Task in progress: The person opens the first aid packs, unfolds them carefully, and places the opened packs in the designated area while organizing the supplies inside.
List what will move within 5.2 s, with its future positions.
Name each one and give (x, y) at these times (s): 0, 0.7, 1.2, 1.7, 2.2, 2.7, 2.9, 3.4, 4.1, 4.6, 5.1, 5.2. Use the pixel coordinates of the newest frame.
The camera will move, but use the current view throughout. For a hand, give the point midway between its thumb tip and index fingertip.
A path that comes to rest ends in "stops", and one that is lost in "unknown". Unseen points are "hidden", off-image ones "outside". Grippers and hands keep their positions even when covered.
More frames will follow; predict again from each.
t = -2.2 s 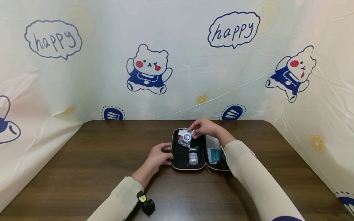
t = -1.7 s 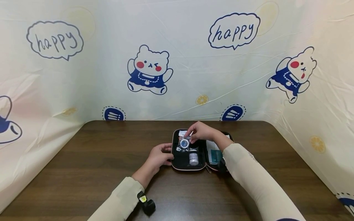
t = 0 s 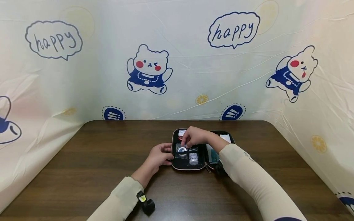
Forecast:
right hand: (179, 147) (178, 149) (179, 150) (180, 148) (180, 147) (188, 137) (190, 133) stops

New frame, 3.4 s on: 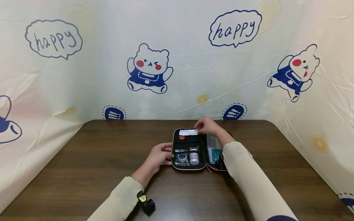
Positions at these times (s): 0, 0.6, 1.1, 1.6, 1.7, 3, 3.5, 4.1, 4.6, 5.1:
flat white bandage packet: (189, 132) (189, 132) (190, 132) (189, 134) (189, 134) (190, 136) (191, 137) (194, 131) (199, 132) (208, 134)
right hand: (191, 131) (192, 132) (192, 133) (191, 133) (191, 133) (189, 136) (189, 134) (193, 131) (198, 131) (208, 132)

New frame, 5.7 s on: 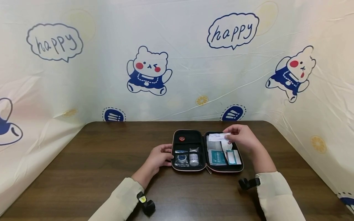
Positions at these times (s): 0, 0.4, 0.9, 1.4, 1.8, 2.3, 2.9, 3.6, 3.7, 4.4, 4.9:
flat white bandage packet: (220, 137) (231, 139) (233, 142) (231, 144) (231, 142) (230, 143) (230, 145) (229, 143) (228, 143) (227, 145) (226, 145)
right hand: (220, 135) (230, 136) (232, 140) (230, 142) (232, 140) (229, 141) (227, 143) (227, 141) (226, 141) (219, 145) (219, 144)

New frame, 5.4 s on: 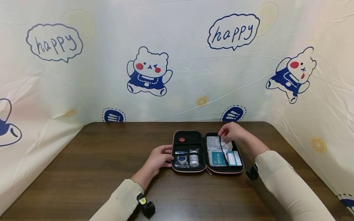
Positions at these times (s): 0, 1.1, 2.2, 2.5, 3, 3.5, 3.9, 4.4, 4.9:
small round red tin: (182, 139) (182, 139) (182, 139) (182, 139) (184, 139) (186, 139) (189, 138) (192, 135) (199, 133)
right hand: (217, 139) (192, 133) (178, 139) (177, 141) (179, 141) (180, 139) (183, 138) (187, 135) (193, 133)

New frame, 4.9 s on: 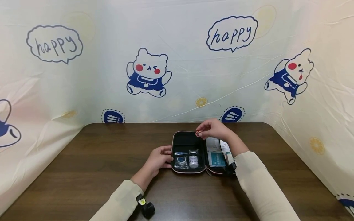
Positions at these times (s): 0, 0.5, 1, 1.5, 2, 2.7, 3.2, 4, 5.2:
small round red tin: (198, 133) (207, 134) (216, 135) (223, 139) (223, 142) (222, 141) (219, 141) (214, 143) (214, 143)
right hand: (193, 134) (202, 134) (211, 135) (217, 139) (219, 143) (217, 142) (215, 143) (214, 141) (221, 144)

